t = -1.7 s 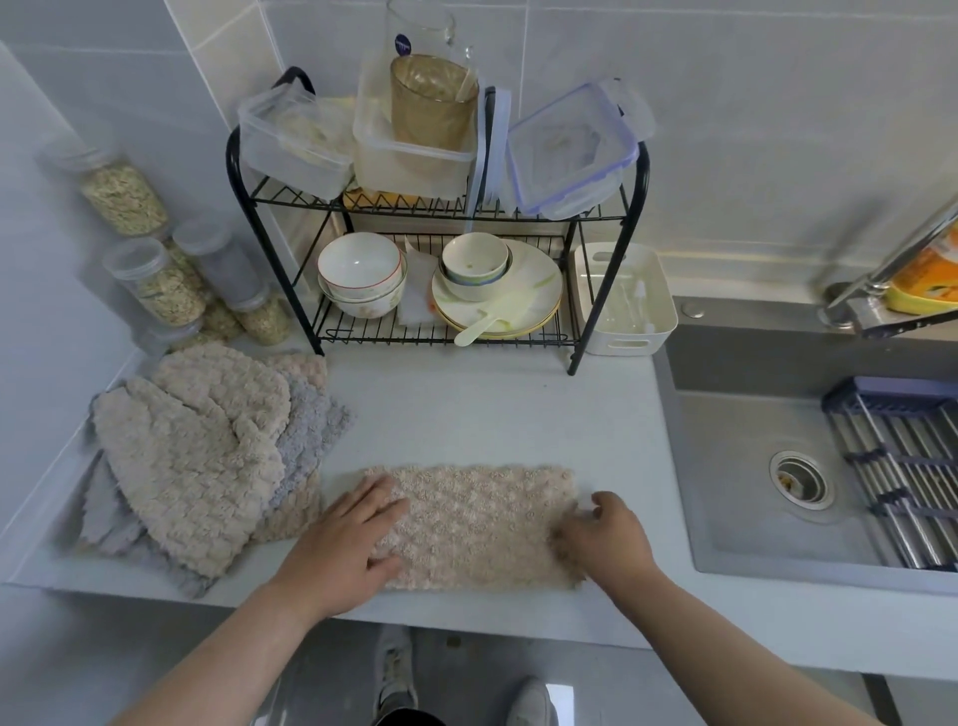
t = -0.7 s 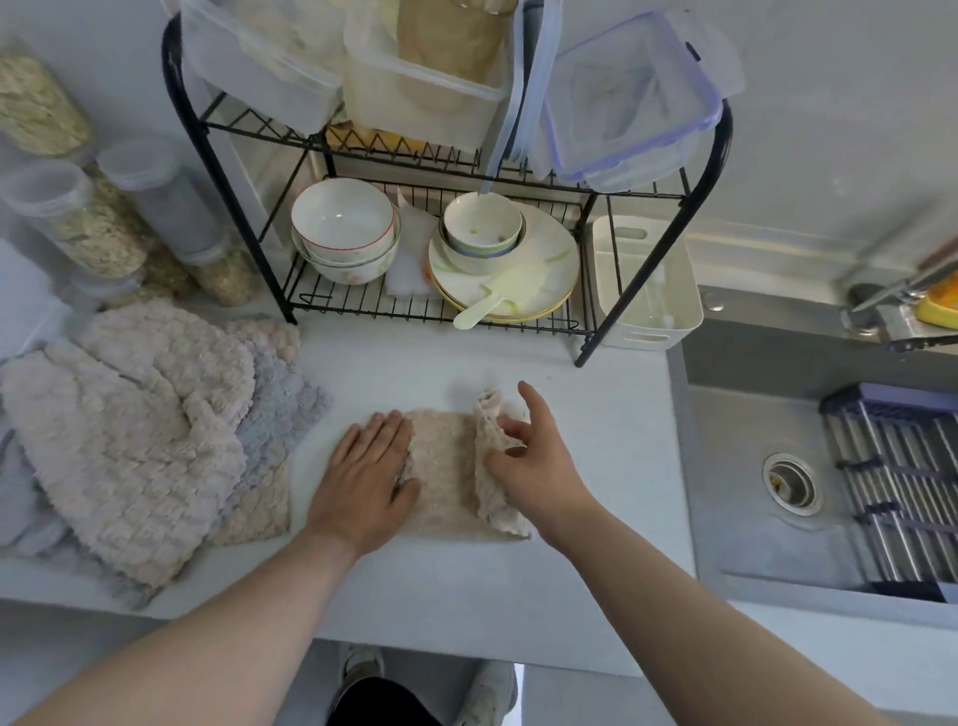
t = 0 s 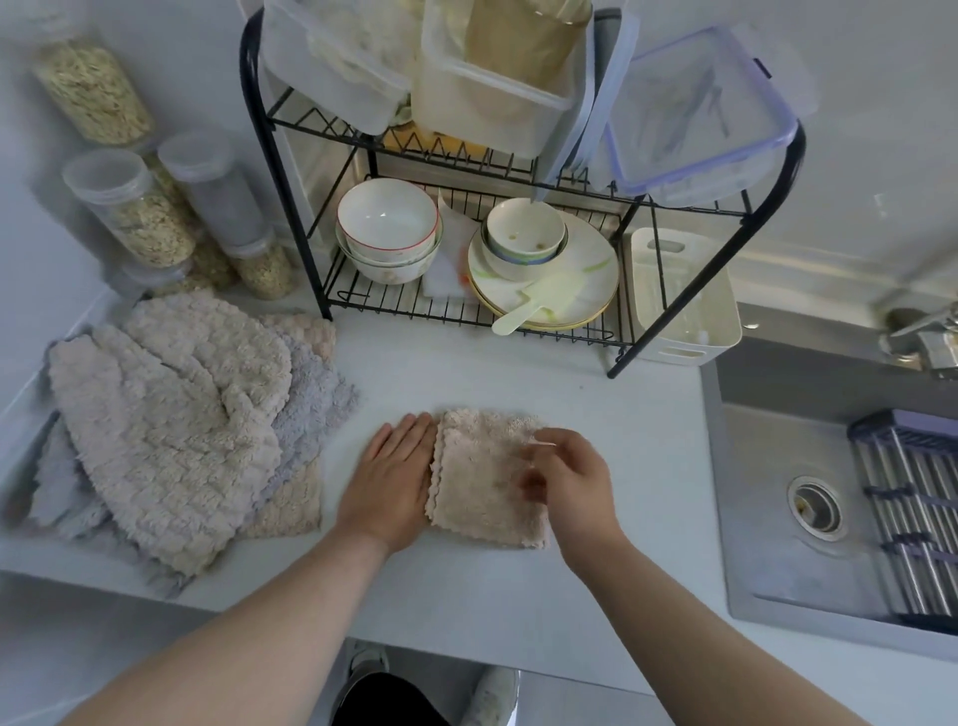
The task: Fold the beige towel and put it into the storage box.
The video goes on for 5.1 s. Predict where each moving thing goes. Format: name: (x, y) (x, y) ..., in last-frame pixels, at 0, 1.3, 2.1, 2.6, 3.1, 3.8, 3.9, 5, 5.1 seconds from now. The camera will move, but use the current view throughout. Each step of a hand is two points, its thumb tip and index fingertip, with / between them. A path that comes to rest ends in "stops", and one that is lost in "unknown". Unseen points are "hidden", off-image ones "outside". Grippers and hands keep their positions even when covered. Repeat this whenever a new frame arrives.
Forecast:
beige towel: (486, 477) (537, 459) (556, 446) outside hidden hidden hidden outside outside
left hand: (436, 473)/(431, 413) (521, 473)/(521, 429) (513, 439)/(525, 394) outside unknown
right hand: (543, 462)/(533, 440) (587, 493)/(564, 461) (607, 475)/(617, 441) outside unknown

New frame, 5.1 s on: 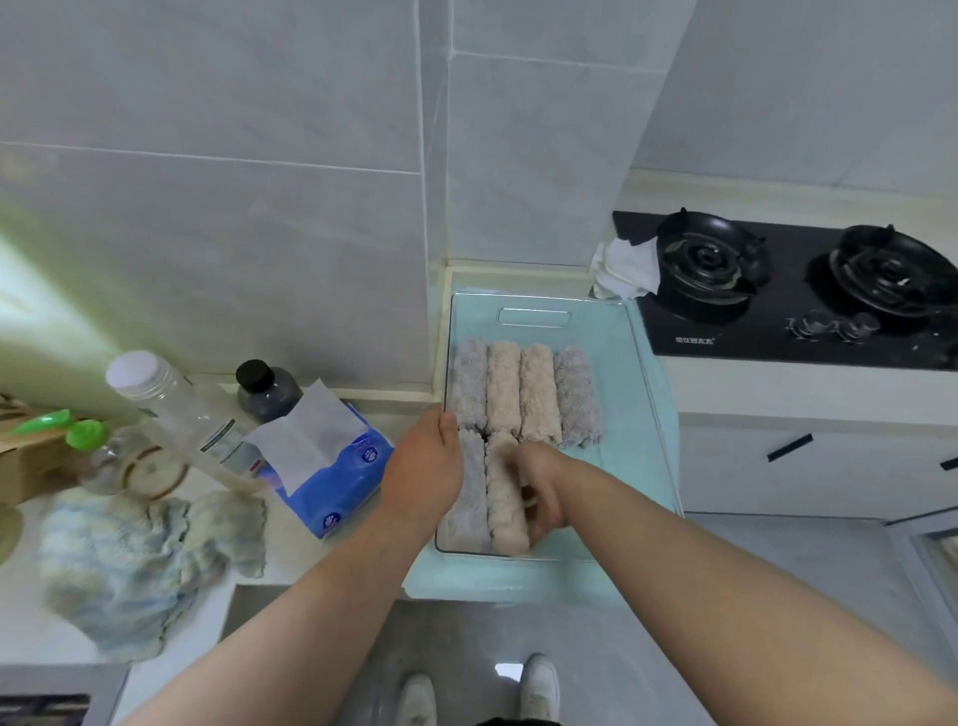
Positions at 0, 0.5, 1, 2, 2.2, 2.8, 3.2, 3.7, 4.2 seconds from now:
left hand: (446, 406)/(455, 437) (444, 406)/(453, 432) (446, 407)/(455, 416) unknown
right hand: (507, 461)/(498, 488) (503, 445)/(492, 480) (532, 411)/(531, 424) unknown

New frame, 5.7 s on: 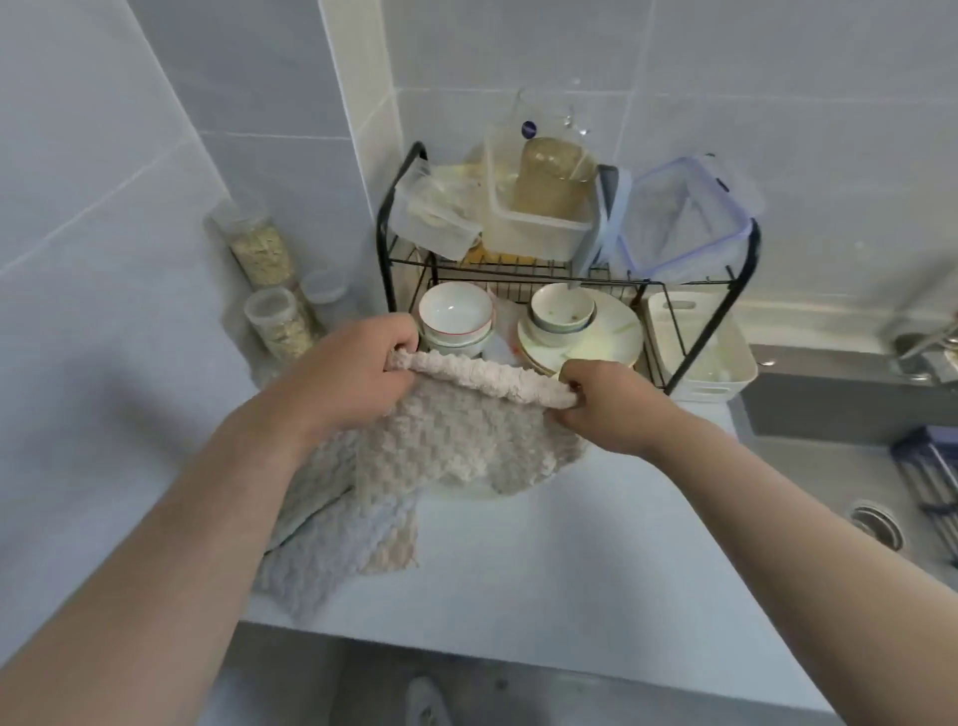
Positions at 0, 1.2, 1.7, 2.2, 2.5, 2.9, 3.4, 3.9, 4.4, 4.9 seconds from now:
beige towel: (461, 427) (583, 522) (590, 530) (599, 542) (599, 566) (603, 571) (616, 562) (630, 522) (581, 520) (578, 519)
left hand: (411, 372)/(403, 368) (552, 530)/(547, 479) (507, 430)/(517, 424) (503, 483)/(518, 477) (497, 599)/(509, 600) (523, 602)/(513, 615) (572, 593)/(550, 499) (554, 542)/(542, 484) (552, 543)/(541, 483) (553, 552)/(540, 485)
right hand: (554, 408)/(570, 402) (684, 581)/(690, 594) (670, 459)/(668, 455) (711, 497)/(702, 491) (715, 626)/(704, 615) (711, 646)/(714, 651) (703, 563)/(705, 562) (707, 495)/(705, 462) (577, 504)/(590, 495) (598, 528)/(602, 480)

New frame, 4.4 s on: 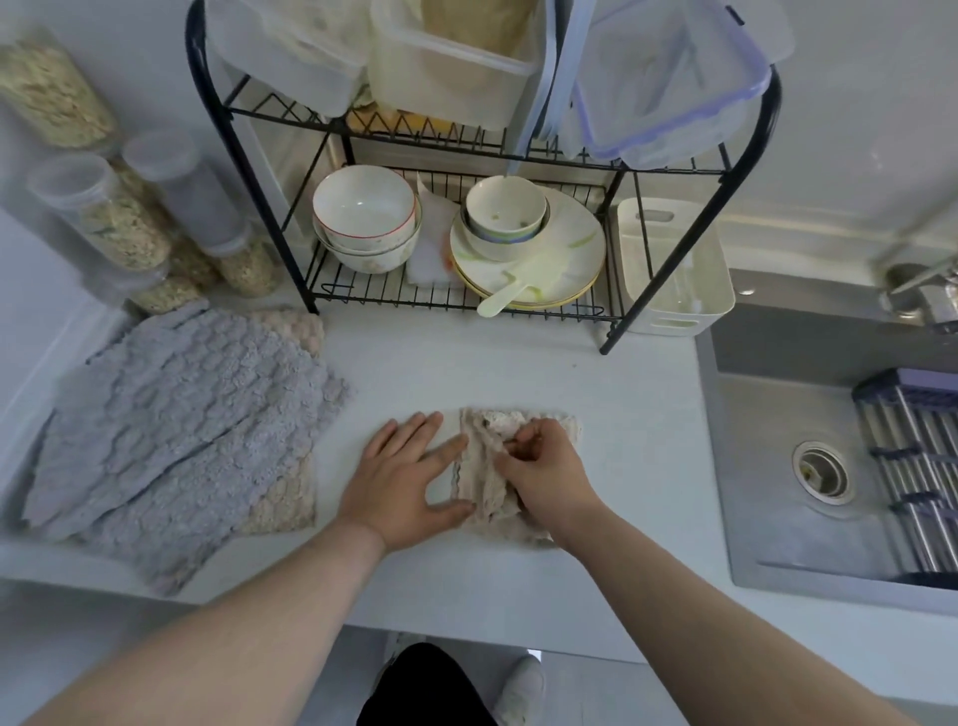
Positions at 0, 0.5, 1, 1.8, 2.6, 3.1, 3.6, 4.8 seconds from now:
beige towel: (506, 473) (504, 470) (510, 472) (672, 525) (593, 298) outside hidden hidden
left hand: (469, 500)/(464, 429) (469, 509)/(463, 430) (487, 513)/(491, 437) (634, 546)/(632, 463) (515, 292)/(568, 227) outside unknown
right hand: (500, 458)/(516, 447) (522, 485)/(535, 427) (518, 508)/(561, 422) (777, 533)/(737, 422) (648, 341)/(668, 247) outside unknown

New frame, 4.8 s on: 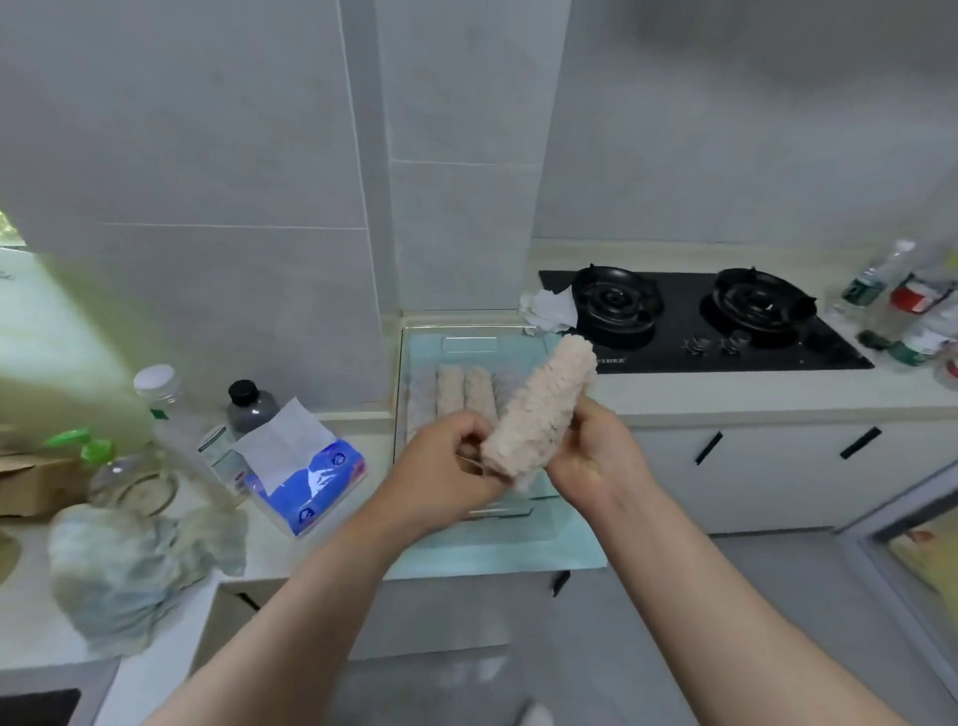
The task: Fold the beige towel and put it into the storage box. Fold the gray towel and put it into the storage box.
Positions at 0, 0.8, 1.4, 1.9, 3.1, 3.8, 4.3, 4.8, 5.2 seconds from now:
beige towel: (539, 409) (501, 485) (487, 479) (481, 482) (488, 454) (488, 454) hidden hidden hidden
left hand: (506, 482)/(502, 456) (428, 361)/(402, 363) (424, 361)/(396, 352) (424, 360)/(402, 355) (416, 324)/(417, 342) unknown
right hand: (544, 390)/(532, 388) (505, 451)/(495, 459) (482, 426)/(490, 475) (472, 435)/(459, 473) (510, 309)/(498, 309) outside unknown

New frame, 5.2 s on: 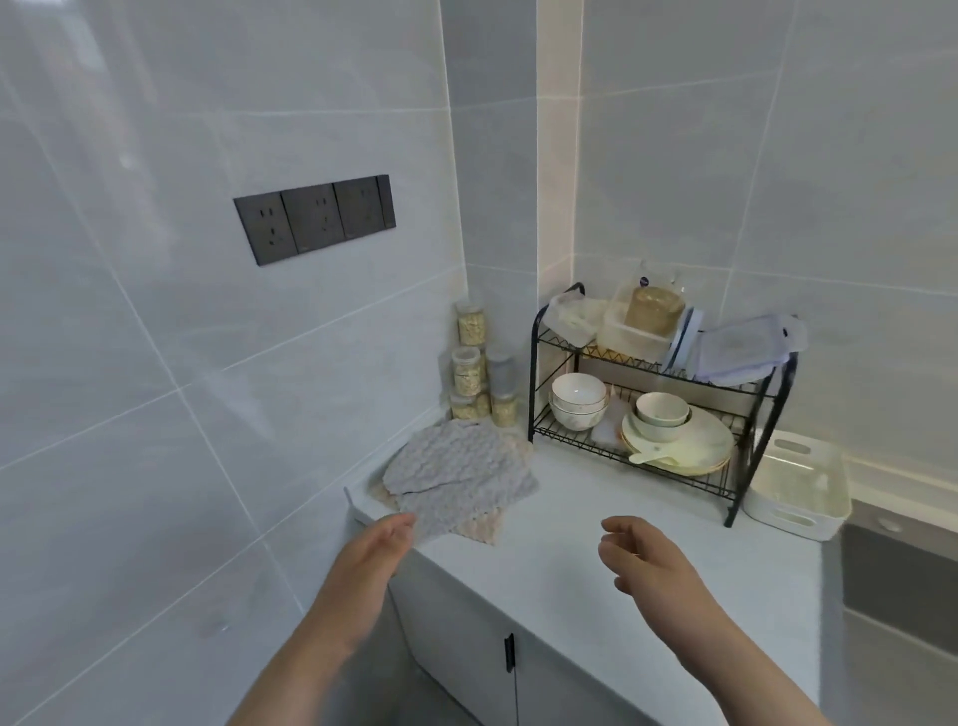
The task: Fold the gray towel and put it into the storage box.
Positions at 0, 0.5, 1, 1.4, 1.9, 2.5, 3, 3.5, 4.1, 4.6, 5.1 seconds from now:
gray towel: (457, 473) (457, 473) (469, 485) (461, 471) (529, 407) (628, 578) (625, 585) (627, 598) (618, 581) (618, 597) (623, 600)
left hand: (412, 525)/(422, 515) (427, 435)/(424, 436) (466, 423)/(469, 416) (456, 414)/(449, 409) (484, 364)/(485, 361) (548, 585)/(543, 584) (576, 577)/(586, 537) (589, 494)/(590, 482) (557, 510)/(560, 508) (525, 567)/(532, 565) (554, 565)/(561, 548)
right hand: (604, 545)/(598, 527) (541, 465)/(546, 461) (525, 472)/(530, 478) (537, 453)/(532, 455) (620, 394)/(612, 396) (705, 662)/(710, 683) (691, 628)/(691, 614) (724, 541)/(729, 533) (725, 565)/(714, 559) (709, 684)/(701, 675) (714, 640)/(728, 635)

